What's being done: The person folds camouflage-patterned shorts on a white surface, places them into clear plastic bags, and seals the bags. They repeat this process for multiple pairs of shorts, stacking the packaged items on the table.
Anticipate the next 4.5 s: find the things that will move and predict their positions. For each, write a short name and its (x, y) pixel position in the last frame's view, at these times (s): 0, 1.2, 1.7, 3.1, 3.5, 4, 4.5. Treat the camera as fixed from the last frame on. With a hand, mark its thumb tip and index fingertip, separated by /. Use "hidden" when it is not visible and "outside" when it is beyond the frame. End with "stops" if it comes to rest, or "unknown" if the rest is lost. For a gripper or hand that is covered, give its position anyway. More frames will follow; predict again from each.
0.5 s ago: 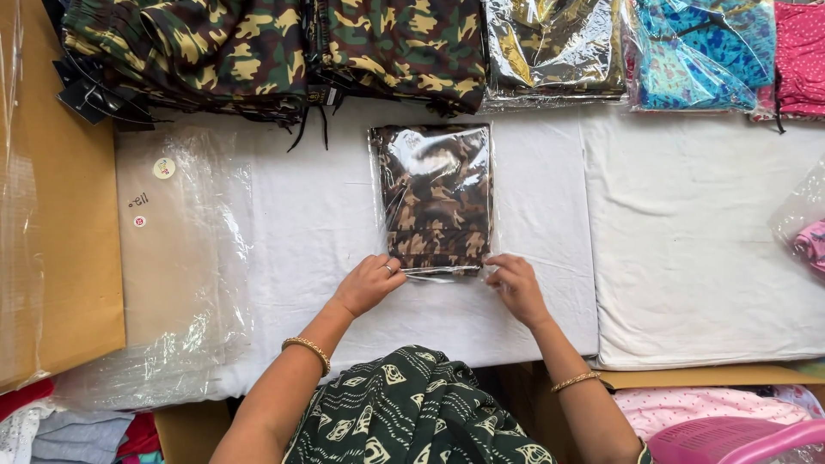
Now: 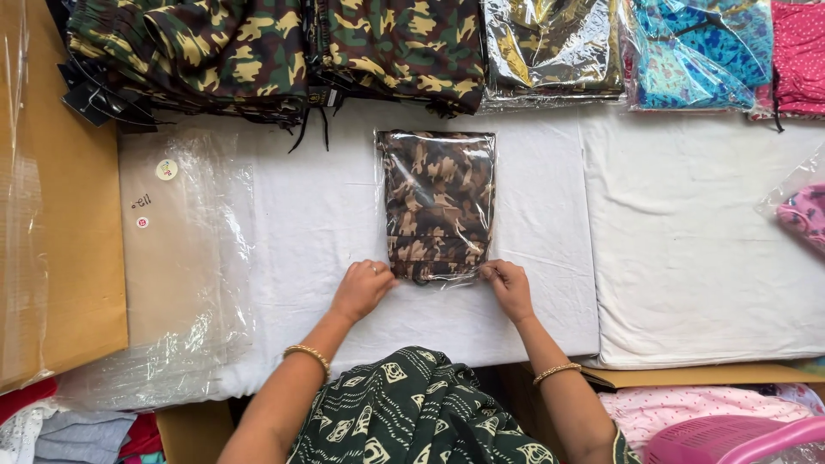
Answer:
brown camouflage shorts in clear bag: (438, 206) (437, 194) (577, 25) (558, 32) (550, 40) stops
left hand: (398, 289)/(392, 277) (371, 228)/(379, 241) (391, 248)/(382, 228) (392, 250)/(384, 227) (397, 232)/(393, 216) (18, 151)/(10, 150) (243, 234)/(196, 223)
right hand: (486, 268)/(483, 268) (481, 249)/(479, 229) (650, 34)/(655, 19) (587, 19)/(613, 1) (419, 231)/(419, 198) (386, 303)/(376, 276) (373, 304)/(368, 273)

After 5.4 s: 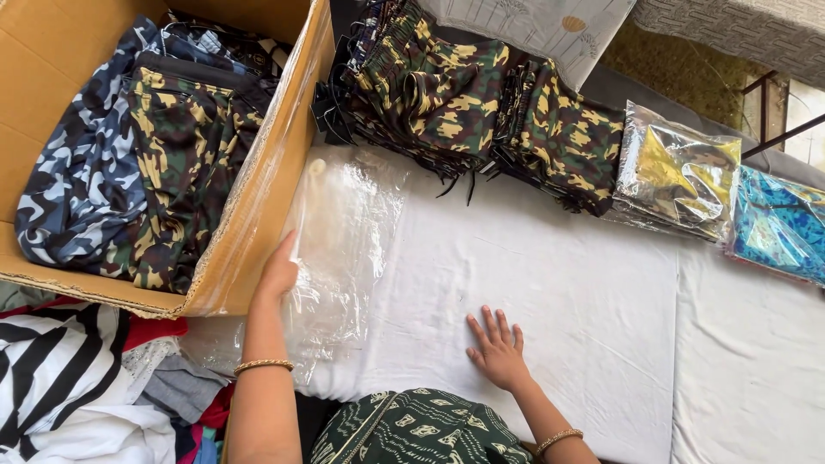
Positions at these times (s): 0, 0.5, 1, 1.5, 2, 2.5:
clear plastic bag with round stickers: (329, 251) (454, 271) (483, 273) (480, 269) (492, 266) (501, 283)
left hand: (290, 261)/(294, 232) (464, 294)/(468, 277) (460, 337)/(476, 294) (474, 337)/(482, 318) (492, 307)/(498, 306) (524, 380)/(540, 361)
right hand: (469, 348)/(470, 317) (494, 306)/(498, 290) (542, 320)/(559, 304) (506, 370)/(514, 340) (511, 332)/(505, 318) (471, 283)/(483, 260)

